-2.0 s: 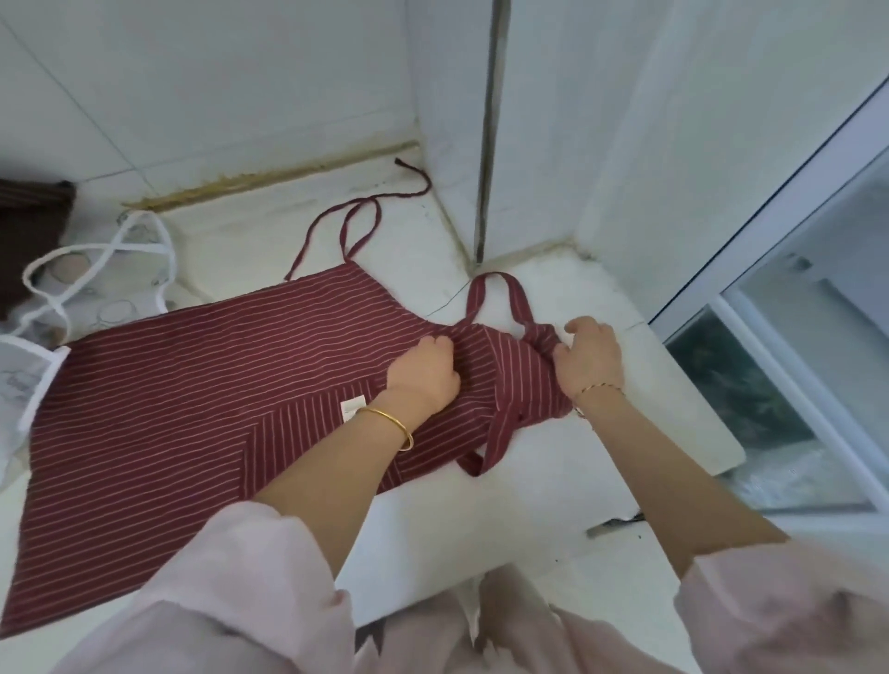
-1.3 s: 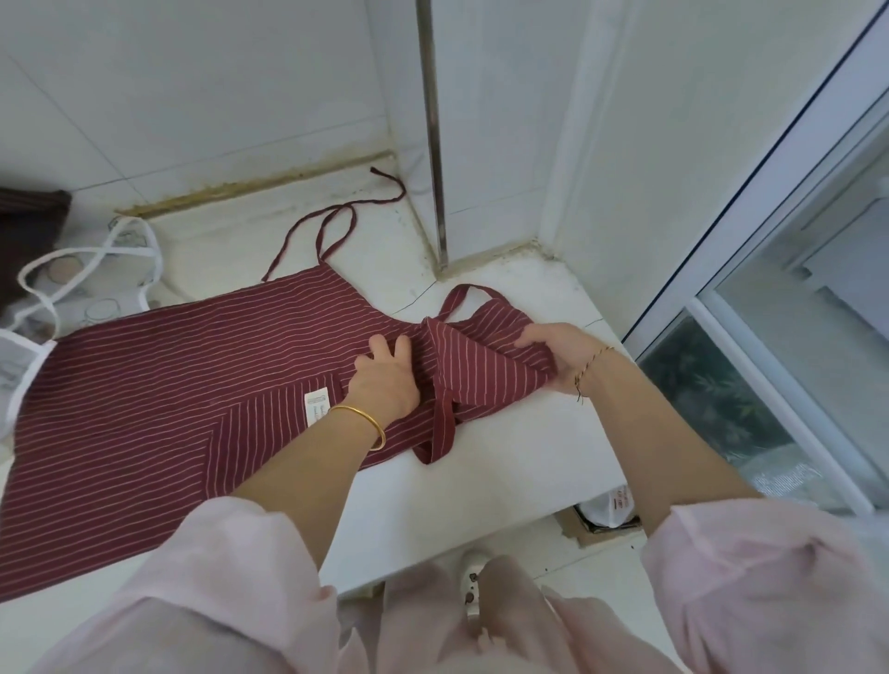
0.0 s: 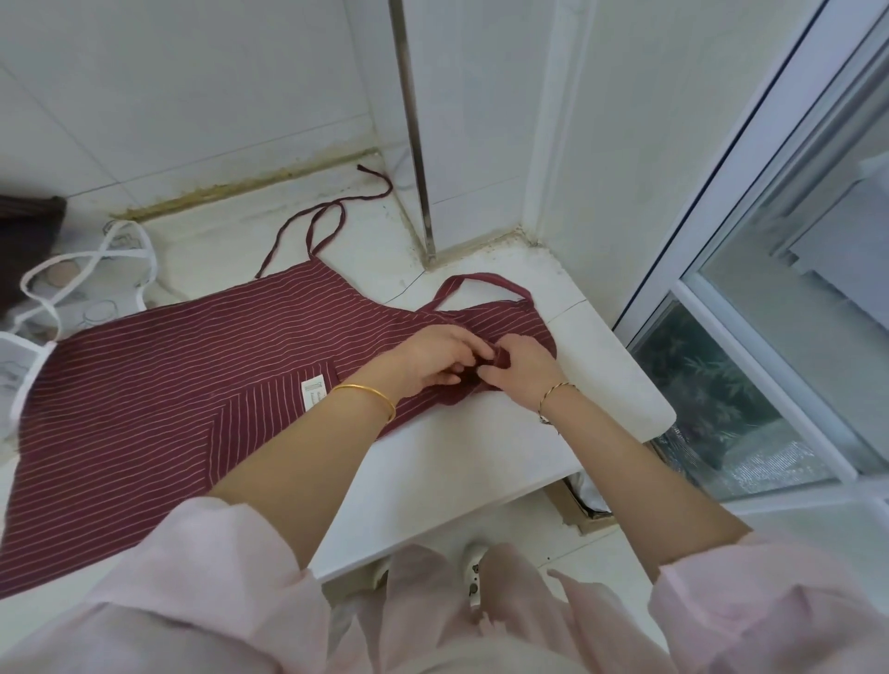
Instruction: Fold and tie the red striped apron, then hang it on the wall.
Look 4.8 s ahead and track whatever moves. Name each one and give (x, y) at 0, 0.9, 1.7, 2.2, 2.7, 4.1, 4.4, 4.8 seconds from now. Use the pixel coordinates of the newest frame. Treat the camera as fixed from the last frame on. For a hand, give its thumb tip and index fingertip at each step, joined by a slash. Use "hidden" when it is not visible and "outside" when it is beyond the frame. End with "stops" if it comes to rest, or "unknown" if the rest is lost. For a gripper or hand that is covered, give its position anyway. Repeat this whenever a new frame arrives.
red striped apron: (253, 393) (240, 369) (244, 376) (259, 369) (261, 370) (284, 352) stops
left hand: (472, 364)/(491, 356) (385, 322)/(417, 310) (455, 334)/(467, 329) (501, 370)/(504, 305) (502, 371)/(505, 307) (470, 203)/(478, 186) (504, 91)/(512, 101) (547, 96)/(585, 69)
right hand: (478, 369)/(497, 368) (567, 328)/(564, 312) (550, 308)/(557, 318) (540, 337)/(539, 334) (588, 312)/(594, 314) (521, 340)/(513, 315) stops

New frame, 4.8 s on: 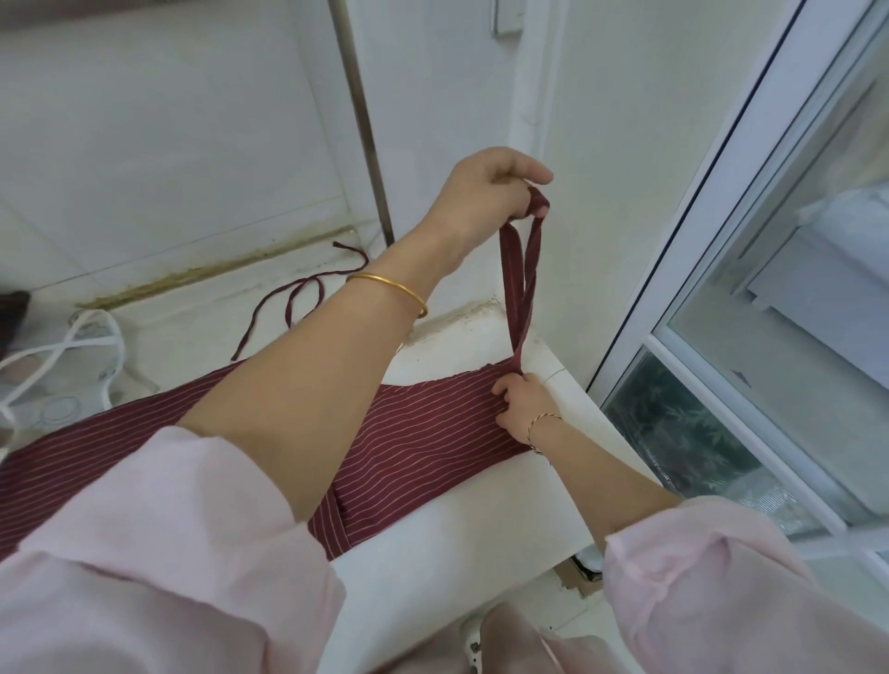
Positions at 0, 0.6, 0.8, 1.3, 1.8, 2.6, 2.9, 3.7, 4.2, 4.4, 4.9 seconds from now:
red striped apron: (257, 459) (256, 461) (257, 463) (253, 461) (255, 464) (257, 455) (257, 455) (256, 455) (251, 472) (251, 476) (233, 478)
left hand: (511, 203)/(543, 180) (437, 212)/(470, 189) (429, 200)/(461, 170) (466, 165)/(450, 170) (496, 219)/(478, 213) (451, 248)/(461, 232) (483, 238)/(483, 236) (520, 214)/(524, 196) (482, 247)/(486, 248) (426, 318)/(416, 337) (377, 413)/(371, 424)
right hand: (505, 412)/(494, 388) (515, 391)/(509, 382) (509, 398)/(506, 381) (509, 408)/(505, 385) (533, 322)/(543, 305) (599, 279)/(598, 278) (534, 283)/(557, 286) (524, 373)/(528, 362) (481, 392)/(498, 358) (489, 389)/(498, 357) (506, 381)/(502, 378)

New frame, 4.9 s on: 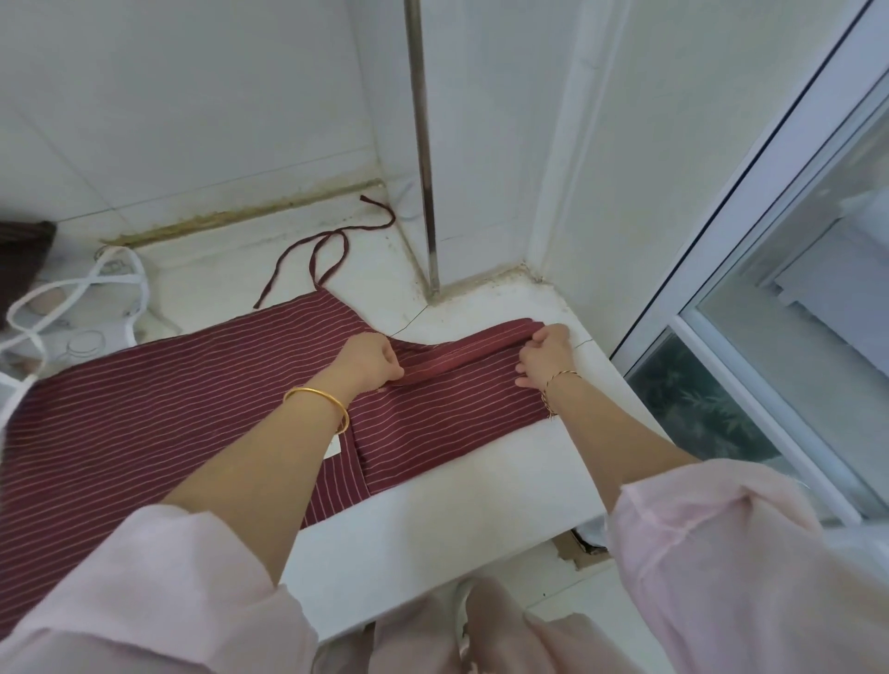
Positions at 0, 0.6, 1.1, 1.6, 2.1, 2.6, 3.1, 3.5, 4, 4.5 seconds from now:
red striped apron: (257, 420) (266, 417) (265, 436) (282, 426) (266, 405) (263, 422) (302, 429) (320, 420) (322, 395) (322, 410)
left hand: (401, 369)/(395, 380) (380, 387)/(374, 374) (223, 367)/(220, 346) (195, 352)/(194, 327) (158, 336)/(168, 334) (108, 408)/(129, 387) (139, 525)/(157, 511) (308, 438)/(326, 395) (348, 420)/(345, 381) (196, 443)/(192, 427)
right hand: (532, 347)/(528, 344) (484, 370)/(494, 334) (332, 323)/(326, 309) (297, 320)/(285, 300) (301, 282)/(291, 289) (349, 352)/(334, 356) (375, 434)/(368, 426) (405, 449)/(402, 412) (443, 490)/(454, 471) (279, 458)/(293, 389)

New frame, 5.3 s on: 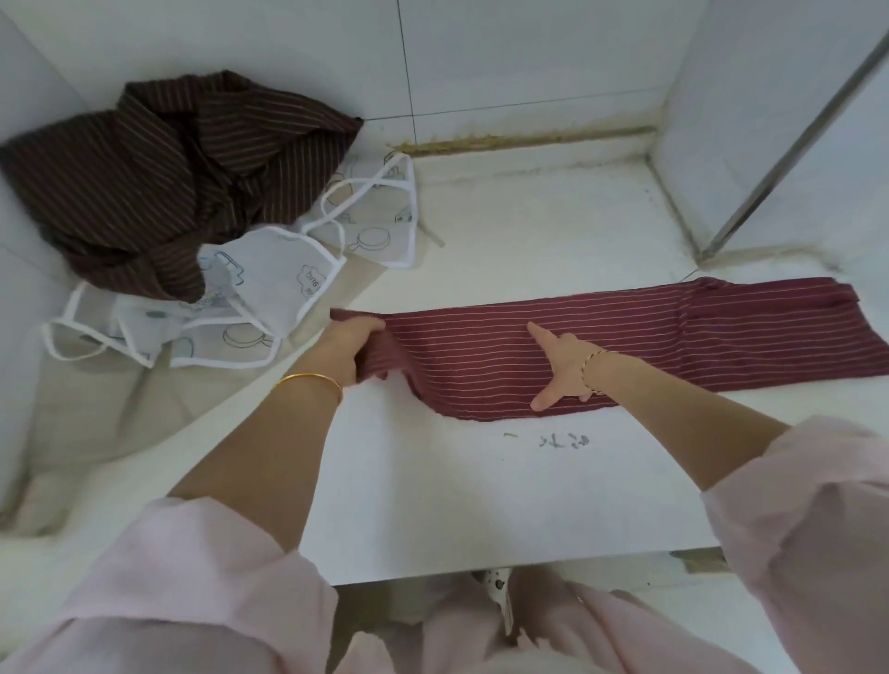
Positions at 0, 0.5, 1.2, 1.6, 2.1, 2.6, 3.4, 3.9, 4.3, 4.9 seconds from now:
red striped apron: (597, 347) (588, 335) (629, 338) (618, 342) (593, 362) (595, 359) (594, 355) (610, 360) (607, 332) (598, 328)
left hand: (390, 327)/(387, 334) (634, 240)/(622, 239) (611, 327)/(610, 301) (611, 352)/(606, 307) (575, 334)/(555, 333) (549, 330)/(557, 311) (620, 482)/(619, 449) (610, 344)/(605, 354) (550, 251)/(567, 279) (555, 310)/(540, 308)
right hand: (531, 410)/(526, 321) (583, 350)/(573, 337) (755, 337)/(756, 350) (757, 358)/(770, 346) (619, 351)/(612, 316) (664, 330)/(633, 305) (652, 365)/(622, 354) (670, 364)/(678, 377) (652, 335)/(652, 330) (641, 317)/(651, 309)

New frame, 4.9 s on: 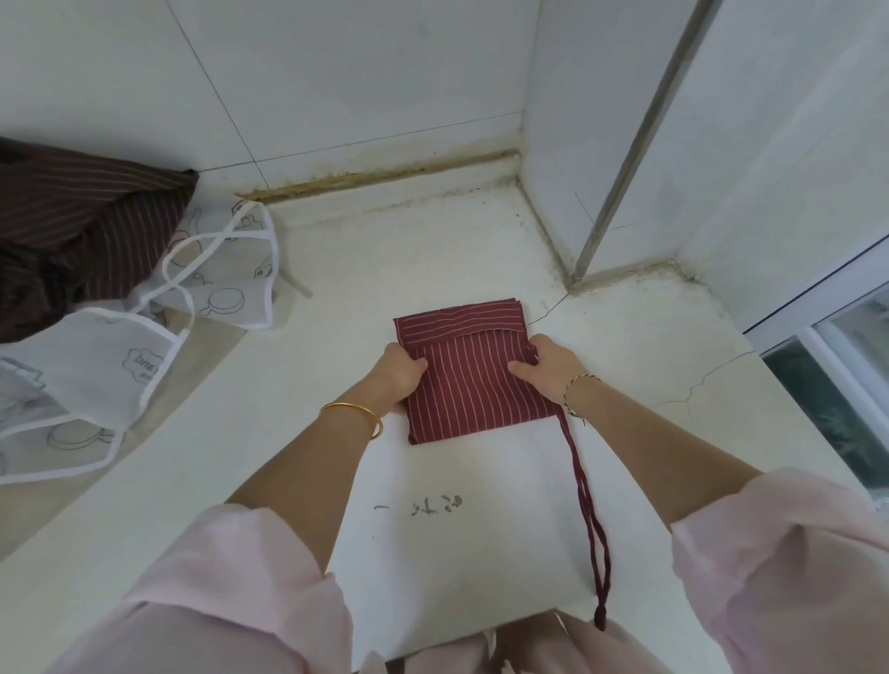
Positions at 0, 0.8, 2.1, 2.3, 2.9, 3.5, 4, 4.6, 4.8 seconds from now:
red striped apron: (472, 371) (475, 377) (465, 276) (460, 289) (477, 404) (457, 415) (447, 446) (442, 399) (452, 387)
left hand: (424, 358)/(415, 354) (476, 377)/(486, 328) (426, 262)/(428, 249) (420, 320)/(428, 309) (434, 410)/(442, 406) (402, 389)/(387, 357) (474, 418)/(457, 397) (448, 350)/(438, 339) (452, 336)/(437, 326)
right hand: (508, 357)/(523, 343) (537, 237)/(522, 226) (510, 264)/(509, 239) (523, 319)/(507, 306) (507, 371)/(507, 362) (487, 377)/(504, 368) (564, 400)/(540, 389) (568, 371)/(556, 360) (515, 365)/(514, 359)

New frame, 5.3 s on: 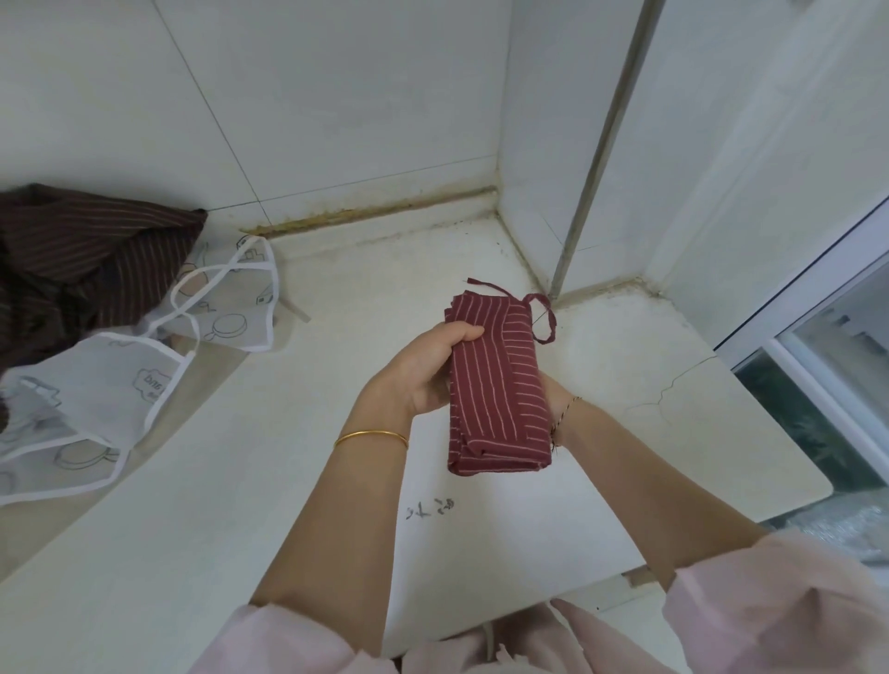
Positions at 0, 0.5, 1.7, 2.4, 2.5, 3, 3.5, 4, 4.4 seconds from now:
red striped apron: (496, 385) (471, 387) (485, 392) (497, 437) (491, 441) (488, 448) (480, 453) (489, 454) (484, 460)
left hand: (480, 332)/(495, 337) (475, 336)/(467, 325) (463, 323)/(453, 363) (487, 408)/(476, 431) (497, 398)/(502, 418) (498, 421)/(501, 411) (498, 408)/(493, 420) (492, 400)/(487, 401) (495, 422)/(505, 416)
right hand: (504, 363)/(493, 384) (525, 328)/(525, 296) (525, 344)/(521, 354) (492, 400)/(515, 388) (493, 405)/(507, 394) (504, 403)/(502, 371) (506, 406)/(493, 386) (494, 413)/(495, 417) (512, 403)/(501, 404)

